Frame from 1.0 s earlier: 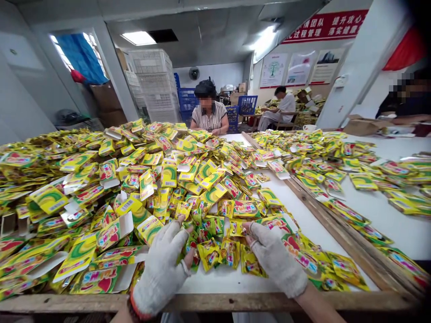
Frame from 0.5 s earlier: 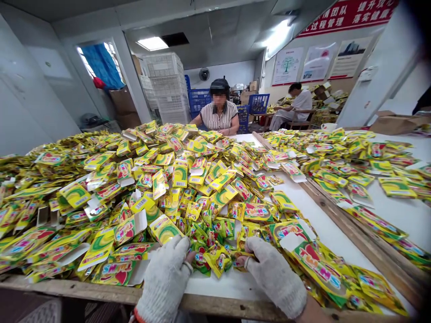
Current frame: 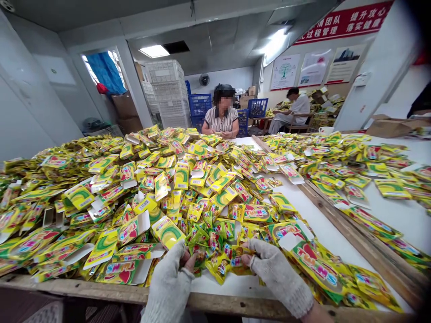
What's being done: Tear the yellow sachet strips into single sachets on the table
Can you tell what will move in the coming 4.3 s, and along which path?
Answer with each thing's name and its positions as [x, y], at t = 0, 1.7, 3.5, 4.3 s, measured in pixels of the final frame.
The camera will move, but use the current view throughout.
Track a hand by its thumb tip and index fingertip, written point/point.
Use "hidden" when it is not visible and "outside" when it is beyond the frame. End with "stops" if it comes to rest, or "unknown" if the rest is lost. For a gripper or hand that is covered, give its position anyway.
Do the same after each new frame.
yellow-green carton 1: [168, 233] [192, 305] [390, 162] hidden
bunch of yellow sachets 1: [239, 257] [223, 274] hidden hidden
left hand: [197, 253]/[191, 265] outside/[183, 280] [184, 270]/[182, 273] [201, 265]/[192, 274]
right hand: [241, 257]/[238, 259] [224, 267]/[222, 258] [288, 232]/[278, 227] [226, 274]/[226, 269]

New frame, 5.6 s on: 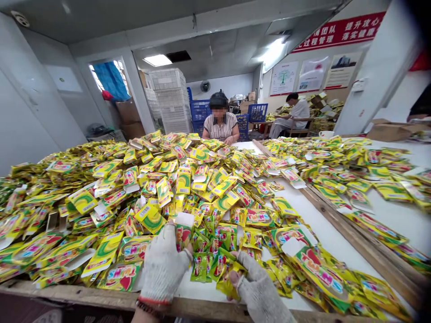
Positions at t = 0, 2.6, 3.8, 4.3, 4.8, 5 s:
yellow-green carton 2: [182, 233] [332, 180] hidden hidden hidden hidden
bunch of green sachets 1: hidden [228, 264] [225, 265] [207, 273] [209, 275] [215, 278]
left hand: [185, 241]/[175, 225] [187, 252]/[187, 247] [182, 257]/[186, 239] [202, 272]/[196, 271] [207, 269]/[204, 273] [205, 269]/[204, 271]
right hand: [228, 271]/[228, 256] [312, 231]/[295, 225] [230, 260]/[229, 254] [216, 265]/[218, 263] [217, 272]/[218, 264] [220, 270]/[220, 258]

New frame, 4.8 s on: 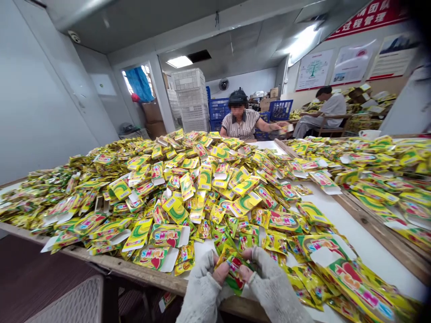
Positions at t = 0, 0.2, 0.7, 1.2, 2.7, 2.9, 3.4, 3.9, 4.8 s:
yellow-green carton 3: [170, 236] [170, 236] [187, 246] [235, 286] [342, 184] [430, 167] hidden hidden hidden
yellow-green carton 4: [156, 258] [156, 258] [156, 258] [156, 258] [156, 258] [156, 258] [156, 258] [156, 258] [193, 248]
bunch of green sachets 1: [233, 267] [238, 272] [245, 267] hidden hidden hidden hidden hidden hidden
bunch of green sachets 2: hidden hidden hidden hidden [231, 273] [231, 273] [231, 274] [231, 257] [248, 262]
left hand: [232, 262]/[226, 265] [228, 261]/[226, 263] [185, 247]/[189, 221] [217, 297]/[232, 260] [201, 234]/[202, 237] [181, 242]/[187, 238] [196, 255]/[200, 244] [218, 254]/[207, 262] [190, 265]/[195, 235]

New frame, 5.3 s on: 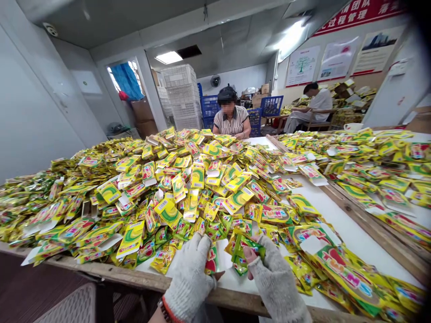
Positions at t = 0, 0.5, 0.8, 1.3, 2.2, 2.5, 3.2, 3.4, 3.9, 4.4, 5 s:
yellow-green carton 4: [213, 258] [219, 265] [225, 268] [234, 268] [230, 269] [230, 269] hidden hidden hidden hidden hidden
bunch of green sachets 2: [244, 250] [248, 276] [256, 289] hidden hidden hidden hidden hidden hidden hidden hidden
bunch of green sachets 3: hidden hidden hidden hidden hidden hidden [217, 251] [222, 251] [220, 265] [221, 254] [226, 252]
left hand: [214, 267]/[210, 240] [204, 278]/[217, 247] [212, 277]/[223, 251] [221, 282]/[224, 248] [231, 267]/[220, 257] [215, 262]/[211, 253] [168, 253]/[171, 239] [193, 270]/[191, 263] [222, 266]/[220, 262] [219, 255]/[210, 255] [163, 213]/[173, 211]
right hand: [246, 245]/[246, 240] [244, 266]/[239, 266] [254, 281]/[246, 274] [246, 258]/[241, 256] [239, 267]/[239, 278] [256, 259]/[259, 268] [223, 250]/[214, 235] [228, 251]/[226, 248] [227, 258]/[227, 258] [229, 246]/[234, 252] [226, 252]/[226, 240]

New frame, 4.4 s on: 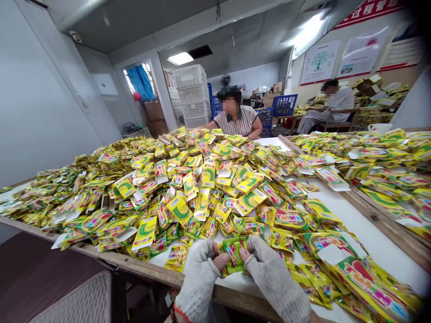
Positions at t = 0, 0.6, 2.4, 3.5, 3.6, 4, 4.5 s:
yellow-green carton 5: [178, 209] [183, 210] [234, 265] hidden hidden hidden hidden
bunch of green sachets 4: hidden hidden hidden [254, 269] [254, 269] [238, 260] hidden
left hand: [232, 255]/[222, 256] [176, 211]/[185, 209] [217, 276]/[231, 245] [195, 241]/[196, 227] [198, 243]/[199, 231] [214, 245]/[210, 244] [221, 217]/[221, 220]
right hand: [241, 248]/[247, 254] [238, 253]/[238, 242] [245, 268]/[238, 269] [258, 238]/[253, 240] [245, 246]/[242, 248] [240, 264]/[238, 253] unknown

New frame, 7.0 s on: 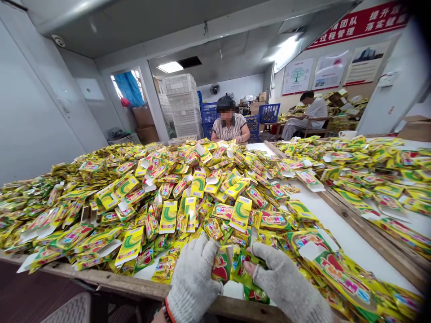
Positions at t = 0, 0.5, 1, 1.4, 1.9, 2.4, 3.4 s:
yellow-green carton 6: [221, 265] [225, 275] [230, 275] [227, 273] [228, 269] [229, 272] [230, 274]
left hand: [208, 279]/[217, 247] [213, 287]/[221, 258] [216, 286]/[222, 258] [215, 283]/[221, 255] [214, 282]/[222, 253] [213, 286]/[223, 252] [216, 290]/[224, 253]
right hand: [244, 260]/[241, 252] [245, 276]/[236, 274] [249, 262]/[249, 264] [242, 256]/[241, 257] [238, 271]/[230, 266] [250, 260]/[248, 264] [245, 281]/[234, 266]

